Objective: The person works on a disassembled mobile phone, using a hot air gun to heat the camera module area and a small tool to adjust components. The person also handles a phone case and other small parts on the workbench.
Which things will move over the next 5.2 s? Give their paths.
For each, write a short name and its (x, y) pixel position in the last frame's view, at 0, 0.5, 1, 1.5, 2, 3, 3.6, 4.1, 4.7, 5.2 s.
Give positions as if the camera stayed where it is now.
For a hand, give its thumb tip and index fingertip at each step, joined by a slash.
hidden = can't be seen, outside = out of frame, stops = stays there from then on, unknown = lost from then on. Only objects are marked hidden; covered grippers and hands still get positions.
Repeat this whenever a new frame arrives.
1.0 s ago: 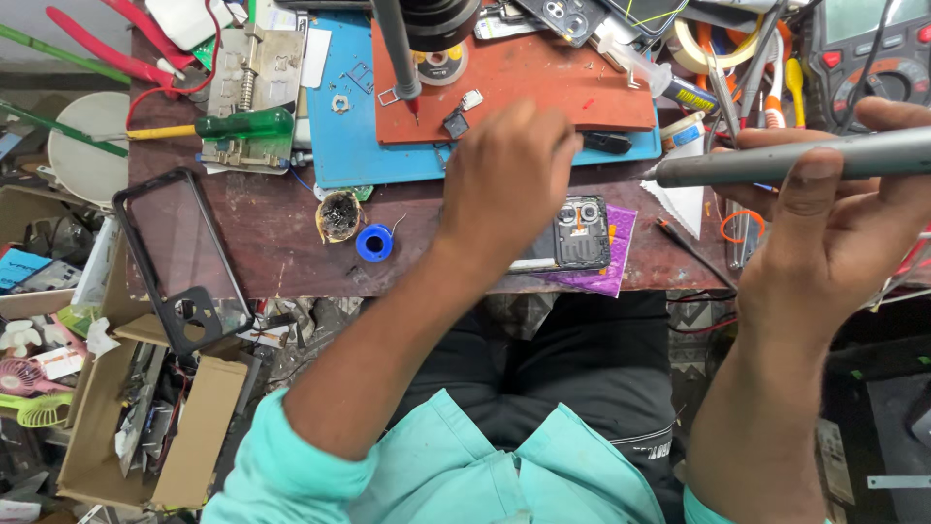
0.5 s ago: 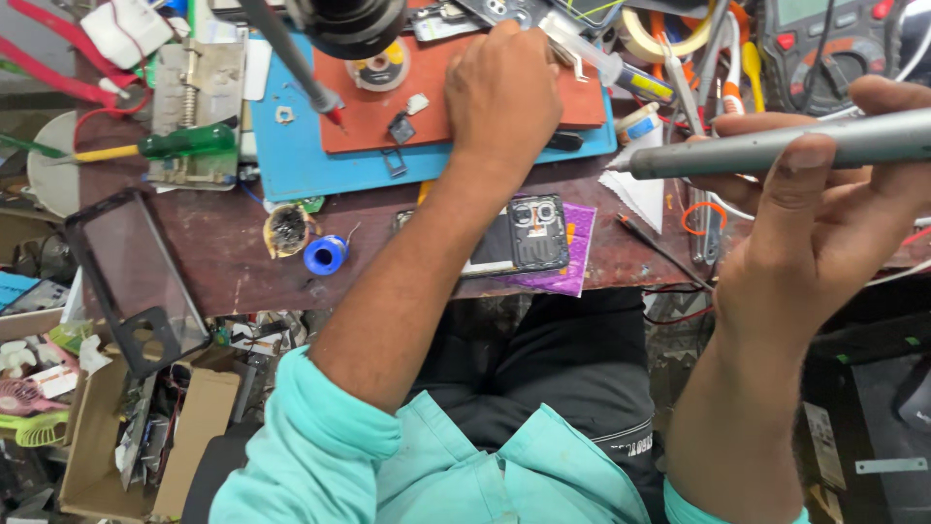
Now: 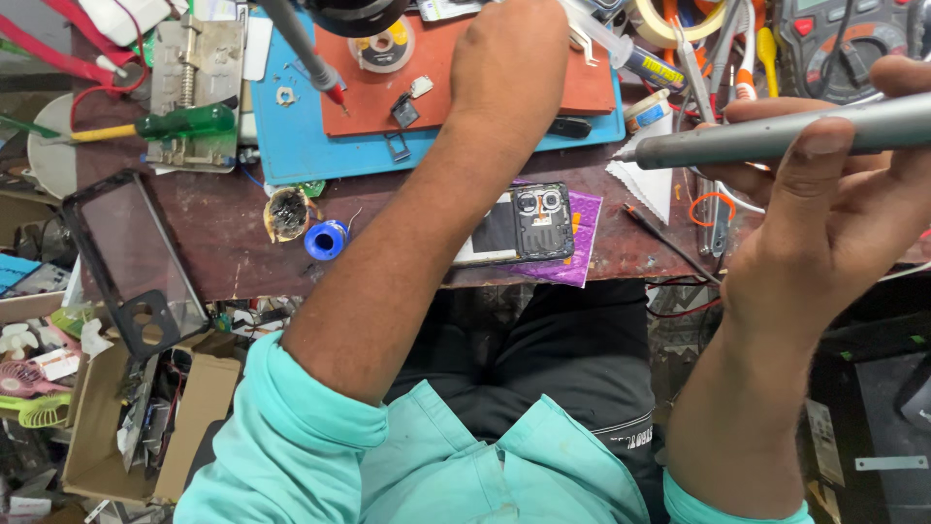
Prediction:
gray pen-style electric screwdriver: (800, 137) (736, 167) (749, 240) (699, 245) (687, 247) (673, 252) (673, 252) (665, 251) (651, 247) (646, 249)
left hand: (535, 43)/(538, 43) (552, 36)/(536, 29) (537, 288)/(535, 277) (531, 288)/(526, 277) (534, 282)/(525, 274) (531, 282)/(521, 278) stops
right hand: (820, 151)/(866, 95) (667, 187)/(734, 148) (680, 253)/(752, 215) (634, 259)/(701, 222) (620, 260)/(688, 223) (613, 263)/(683, 224) (613, 261)/(679, 224) (598, 255)/(662, 226) (583, 247)/(634, 220) (574, 249)/(621, 227)

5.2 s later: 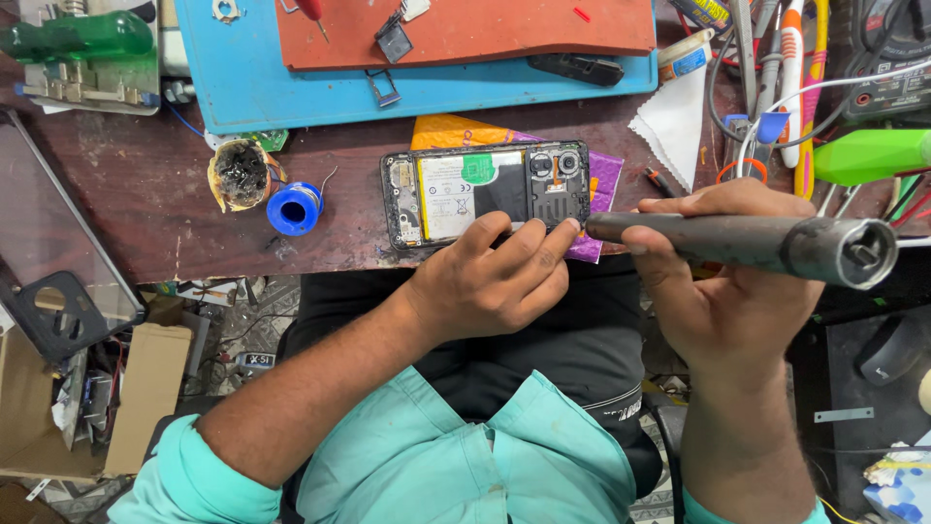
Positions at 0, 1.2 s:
gray pen-style electric screwdriver: (730, 240) (831, 267)
left hand: (555, 269)/(538, 267) (538, 311)/(524, 292)
right hand: (630, 235)/(694, 210) (860, 267)/(897, 233)

